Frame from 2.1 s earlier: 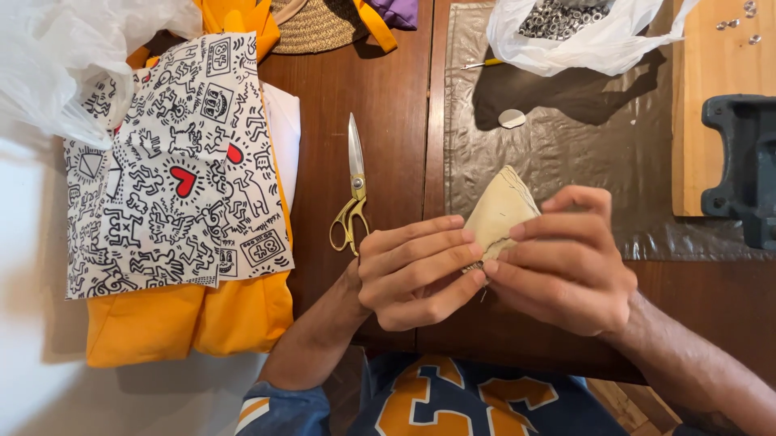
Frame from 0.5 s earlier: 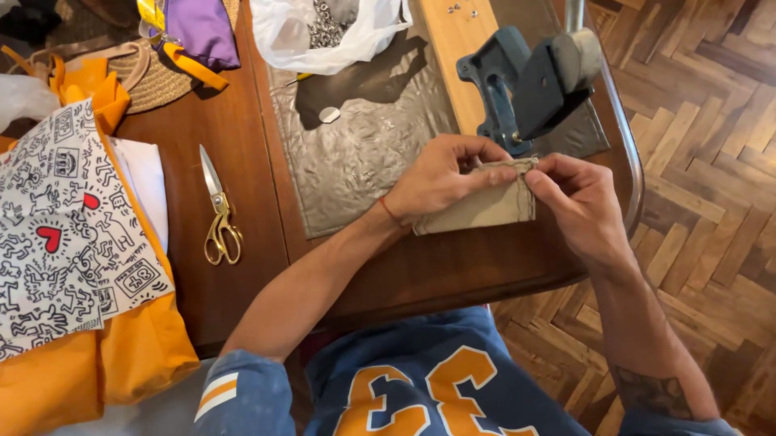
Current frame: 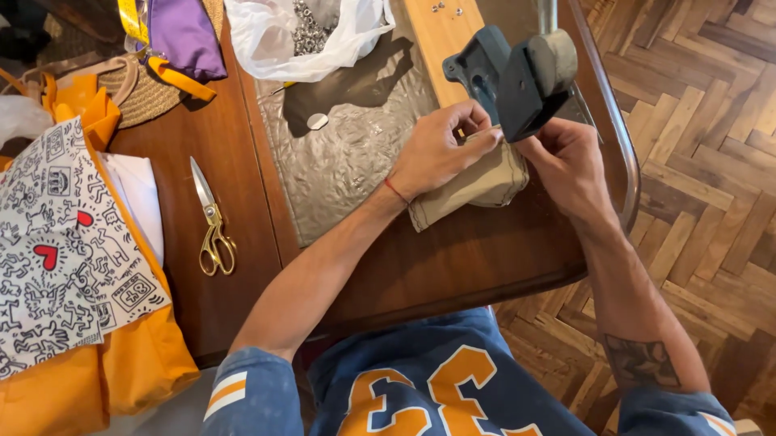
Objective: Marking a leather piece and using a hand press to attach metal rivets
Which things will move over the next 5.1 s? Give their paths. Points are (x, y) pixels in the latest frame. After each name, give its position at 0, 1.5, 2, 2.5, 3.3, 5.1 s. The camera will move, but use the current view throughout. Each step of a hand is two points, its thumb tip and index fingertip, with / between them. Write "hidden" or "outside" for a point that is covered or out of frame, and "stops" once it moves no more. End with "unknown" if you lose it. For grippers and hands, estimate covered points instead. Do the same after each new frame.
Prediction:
beige stitched leather square: (473, 185) (478, 183) (478, 183) (478, 183) (438, 210) (358, 235)
metal lever of the hand press: (548, 17) (664, 141) (689, 173) outside outside hidden
left hand: (499, 135)/(492, 132) (483, 37)/(479, 21) (486, 43)/(478, 28) (485, 15)/(485, 12) (436, 193)/(429, 196) (285, 208)/(288, 200)
right hand: (516, 131)/(525, 153) outside/(769, 239) outside outside (449, 215)/(451, 224) unknown

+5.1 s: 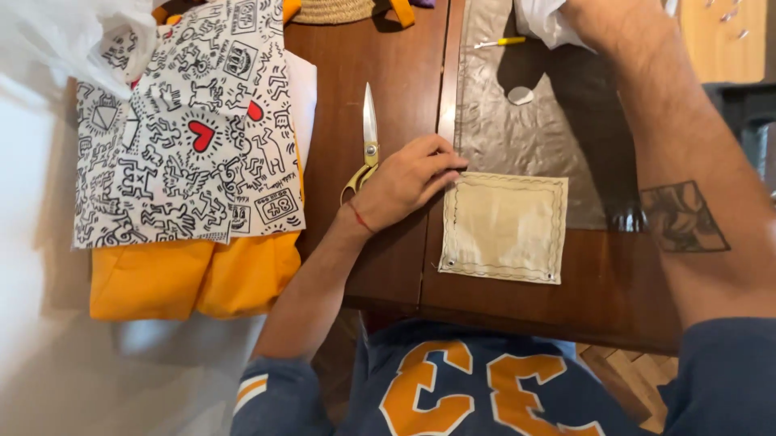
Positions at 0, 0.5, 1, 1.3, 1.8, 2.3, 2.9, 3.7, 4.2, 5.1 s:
beige stitched leather square: (504, 226) (505, 219) (514, 221) (507, 208) (503, 213) (506, 213) (504, 217) (519, 180) (519, 174) (508, 181)
small metal eyelet rivet: hidden hidden hidden hidden (496, 148) (501, 145) (503, 146) hidden hidden (551, 149)
left hand: (462, 176)/(462, 168) (463, 198)/(455, 167) (494, 172)/(492, 170) (495, 146)/(505, 136) (493, 151)/(501, 136) (493, 147)/(496, 119) (499, 153)/(506, 133) (513, 175)/(521, 175) (518, 181)/(524, 185) (496, 147)/(496, 124)

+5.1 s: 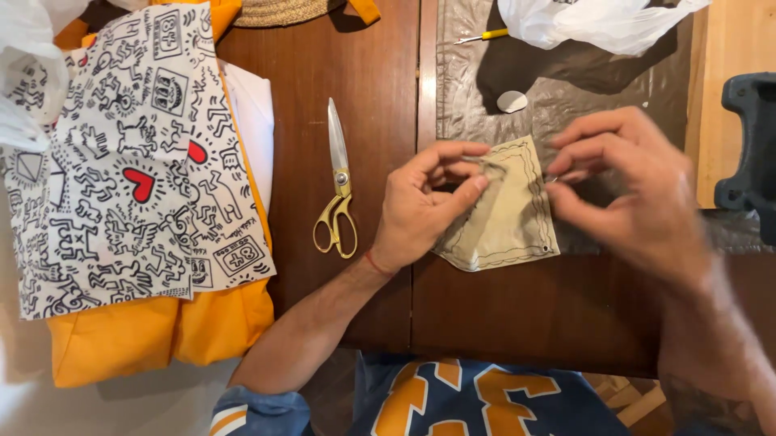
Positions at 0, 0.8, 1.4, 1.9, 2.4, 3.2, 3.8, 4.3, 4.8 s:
beige stitched leather square: (503, 206) (492, 210) (473, 193) (476, 190) (477, 188) (483, 188) (482, 189) (496, 199) (494, 199)
yellow-handled seam ripper: (489, 35) (486, 49) (500, 191) (486, 171) (469, 166) (470, 161) (472, 159) (524, 95) (504, 76)
small metal eyelet rivet: (552, 179) (566, 182) (578, 184) stops
left hand: (486, 181)/(485, 151) (464, 161)/(462, 149) (451, 144)/(448, 132) (448, 145)/(446, 135) (451, 148)/(446, 129) (456, 157)/(446, 118) (459, 158)/(452, 112) (460, 156)/(457, 126) (450, 150)/(452, 142)
right hand: (548, 183)/(552, 168) (485, 56)/(504, 51) (480, 173)/(475, 188) (488, 166)/(477, 194) (471, 165)/(470, 184) (475, 166)/(464, 186) (478, 161)/(466, 187) (523, 101)/(531, 107) (580, 164)/(585, 140)

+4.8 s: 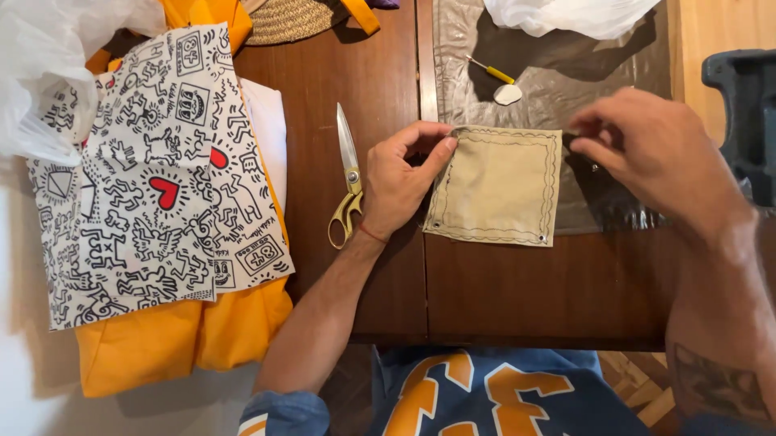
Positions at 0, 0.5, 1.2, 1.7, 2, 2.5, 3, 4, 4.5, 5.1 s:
beige stitched leather square: (496, 185) (494, 187) (488, 201) (499, 199) (513, 191) (529, 193) (531, 186) (639, 219) (683, 253) (671, 295)
small metal eyelet rivet: (595, 167) (541, 156) (471, 142) (485, 164) (494, 181) (513, 214) (517, 209) hidden hidden outside
left hand: (452, 142)/(452, 135) (459, 143)/(458, 138) (466, 148)/(466, 139) (488, 184)/(490, 174) (495, 209)/(499, 207) (492, 232)/(506, 234) (505, 228)/(508, 237) (671, 284)/(685, 276) (763, 299)/(773, 254) (756, 248)/(748, 245)
right hand: (573, 148)/(575, 126) (568, 172)/(566, 155) (477, 138)/(479, 106) (491, 167)/(500, 169) (501, 208)/(512, 208) (512, 235)/(522, 226) (523, 231)/(525, 221) (671, 267)/(637, 228) (710, 229)/(699, 227) (742, 253)/(720, 252)

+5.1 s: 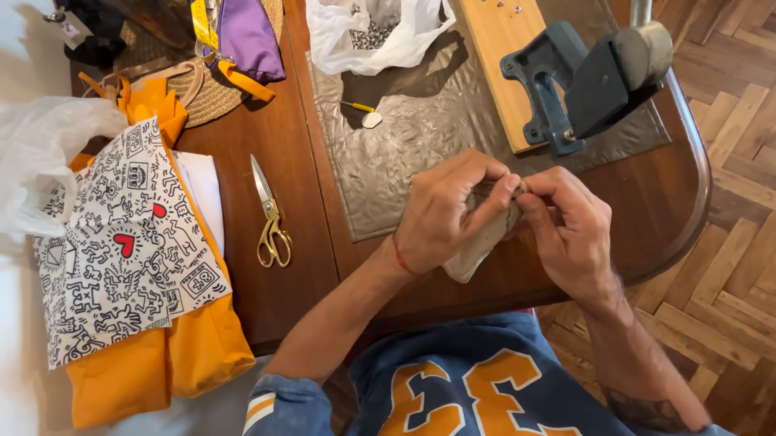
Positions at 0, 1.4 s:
beige stitched leather square: (483, 236) (522, 208)
left hand: (512, 183)/(512, 183) (566, 140)/(564, 147)
right hand: (522, 191)/(518, 196) (581, 139)/(583, 161)

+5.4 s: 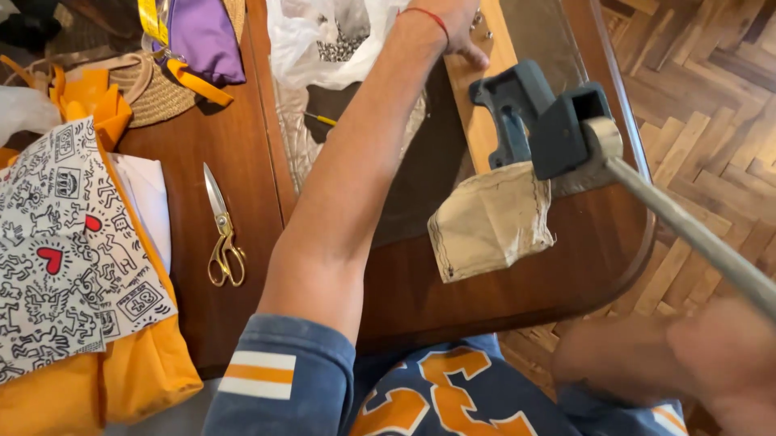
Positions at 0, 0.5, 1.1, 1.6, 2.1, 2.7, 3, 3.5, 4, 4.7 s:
beige stitched leather square: (491, 222) (491, 222) (509, 215) (486, 246) (473, 278) (453, 270) (445, 294) (412, 281) (479, 264) (502, 229)
small metal eyelet rivet: hidden hidden hidden (522, 210) (460, 263) (433, 294) (417, 313) (385, 350) hidden hidden
left hand: (486, 77)/(464, 36) (489, 72)/(468, 32) (520, 166)/(519, 165) (509, 213)/(515, 207) (441, 280)/(446, 274) (408, 328)/(401, 318) (383, 334)/(387, 320) (364, 325)/(367, 347) (489, 219)/(483, 207) (528, 163)/(535, 160)

